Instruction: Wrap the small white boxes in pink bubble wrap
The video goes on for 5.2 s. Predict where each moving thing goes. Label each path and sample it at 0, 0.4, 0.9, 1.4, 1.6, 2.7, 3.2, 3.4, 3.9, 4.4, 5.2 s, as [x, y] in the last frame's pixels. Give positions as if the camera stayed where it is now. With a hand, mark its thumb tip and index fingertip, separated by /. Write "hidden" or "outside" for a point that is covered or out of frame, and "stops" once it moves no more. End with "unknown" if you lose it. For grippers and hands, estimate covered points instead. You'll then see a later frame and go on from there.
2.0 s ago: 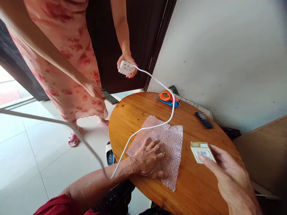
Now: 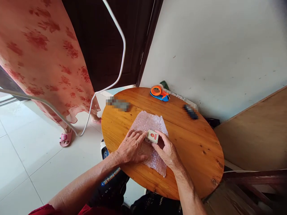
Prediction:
pink bubble wrap sheet: [149, 140] [149, 140] [148, 138] [154, 131] [156, 131] [155, 133] [154, 132] [154, 129] [152, 129] [150, 129] [155, 127]
left hand: [147, 157]/[149, 133] [139, 160]/[143, 150] [139, 152]/[140, 155] [147, 133]/[147, 137] [148, 129]/[149, 131] [149, 135]/[149, 136] [149, 135]/[149, 136] [149, 135]/[149, 136] [135, 130]/[133, 126] [135, 135]/[134, 135] [152, 132]/[148, 133]
right hand: [154, 143]/[154, 130] [154, 143]/[155, 130] [154, 143]/[155, 130] [171, 143]/[161, 130] [162, 140]/[162, 130] [164, 139]/[166, 137] [168, 139]/[164, 135] [155, 142]/[152, 141] [155, 142]/[148, 135] [155, 141]/[150, 140] [152, 139]/[151, 139]

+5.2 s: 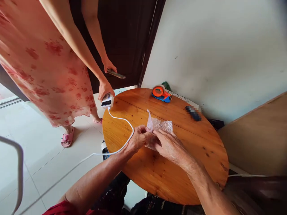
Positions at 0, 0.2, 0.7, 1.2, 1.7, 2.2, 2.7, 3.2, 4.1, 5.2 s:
pink bubble wrap sheet: [157, 128] [159, 129] [162, 136] [162, 136] [160, 132] [158, 131] [158, 134] stops
left hand: [153, 134]/[149, 134] [154, 136]/[153, 137] [154, 141]/[158, 145] [154, 142]/[158, 143] [156, 142]/[158, 144] [155, 145]/[157, 132] [155, 145]/[159, 135] [155, 145]/[161, 136] [154, 145]/[162, 139] [154, 144]/[155, 136]
right hand: [154, 140]/[153, 140] [151, 141]/[152, 138] [176, 146]/[176, 140] [167, 144]/[171, 137] [162, 138]/[163, 131] [162, 145]/[156, 132] [168, 137]/[167, 131] [160, 132]/[163, 136] [159, 132]/[159, 132] [160, 133]/[162, 134]

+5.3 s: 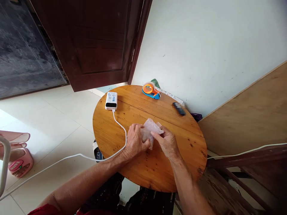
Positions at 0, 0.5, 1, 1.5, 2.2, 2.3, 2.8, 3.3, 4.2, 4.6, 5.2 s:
pink bubble wrap sheet: [151, 131] [149, 143] [152, 138] [151, 139] [150, 136] [150, 138] [150, 137] [150, 136] [150, 134] stops
left hand: [146, 139]/[145, 127] [148, 141]/[148, 138] [149, 144]/[150, 129] [151, 141]/[150, 127] [149, 141]/[146, 123] [149, 140]/[145, 123] [148, 140]/[148, 123] [148, 137]/[148, 125] [145, 135]/[147, 125] [145, 135]/[150, 133] [146, 135]/[150, 132]
right hand: [152, 132]/[153, 132] [150, 147]/[150, 138] [154, 138]/[153, 142] [155, 134]/[152, 133] [155, 130]/[151, 130] [154, 130]/[152, 131] [155, 130]/[151, 133] [155, 134]/[149, 133] [155, 141]/[151, 134] stops

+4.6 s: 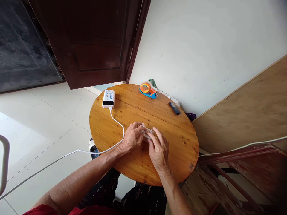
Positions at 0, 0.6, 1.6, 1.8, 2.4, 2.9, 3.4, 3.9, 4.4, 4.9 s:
pink bubble wrap sheet: [147, 133] [147, 132] [148, 131] [148, 133] [144, 132] [144, 131] [144, 131] [142, 133] [138, 132] [138, 132]
left hand: [142, 133]/[146, 130] [142, 133]/[146, 130] [146, 133]/[149, 129] [141, 120]/[139, 110] [118, 100]/[109, 91] [108, 106]/[113, 91] [123, 110]/[127, 97] [135, 141]/[141, 119] [135, 136]/[138, 131] [135, 137]/[139, 131]
right hand: [150, 138]/[147, 132] [150, 139]/[146, 131] [151, 138]/[150, 130] [149, 138]/[149, 130] [148, 138]/[148, 131] [148, 137]/[148, 131] [148, 138]/[148, 131] [145, 137]/[144, 132] stops

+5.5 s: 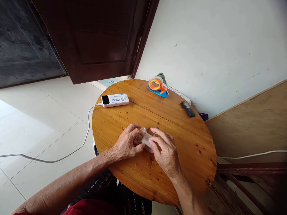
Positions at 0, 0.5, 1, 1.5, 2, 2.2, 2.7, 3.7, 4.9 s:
small white box with red logo: hidden [149, 133] [150, 134] [151, 137] [150, 137] hidden hidden [187, 135] [187, 135]
pink bubble wrap sheet: [145, 139] [148, 132] [151, 133] [153, 135] [152, 133] [152, 133] [150, 142] [150, 128] [146, 131]
left hand: [142, 144]/[144, 136] [146, 145]/[142, 137] [153, 141]/[146, 116] [152, 143]/[150, 117] [151, 143]/[151, 116] [153, 138]/[152, 115] [147, 131]/[151, 121] [138, 118]/[135, 121] [139, 137]/[140, 145]
right hand: [152, 139]/[149, 140] [159, 125]/[155, 127] [164, 127]/[160, 131] [172, 115]/[167, 114] [157, 125]/[157, 121] [158, 120]/[158, 116] [153, 124]/[154, 127] [167, 117]/[166, 122] [159, 137]/[161, 140]

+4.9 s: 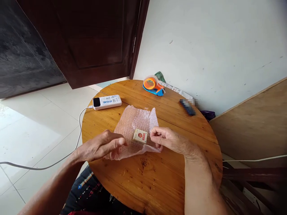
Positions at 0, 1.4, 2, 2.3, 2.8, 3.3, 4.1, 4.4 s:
small white box with red logo: [140, 136] [140, 136] [140, 136] [140, 136] [182, 139] [148, 130] [139, 135] [140, 136]
pink bubble wrap sheet: [135, 133] [138, 132] [143, 135] [139, 132] [138, 133] [137, 132] [139, 135] [140, 137]
left hand: [124, 139]/[128, 149] [146, 168]/[148, 137] [136, 150]/[135, 127] [153, 166]/[153, 146] [155, 172]/[155, 148] [158, 173]/[158, 147] [134, 156]/[136, 136] [131, 163]/[134, 146]
right hand: [150, 139]/[153, 142] [137, 135]/[129, 130] [155, 129]/[154, 122] [156, 128]/[153, 122] [181, 136]/[185, 129] [147, 129]/[150, 122] [142, 138]/[140, 127] [143, 140]/[141, 124]

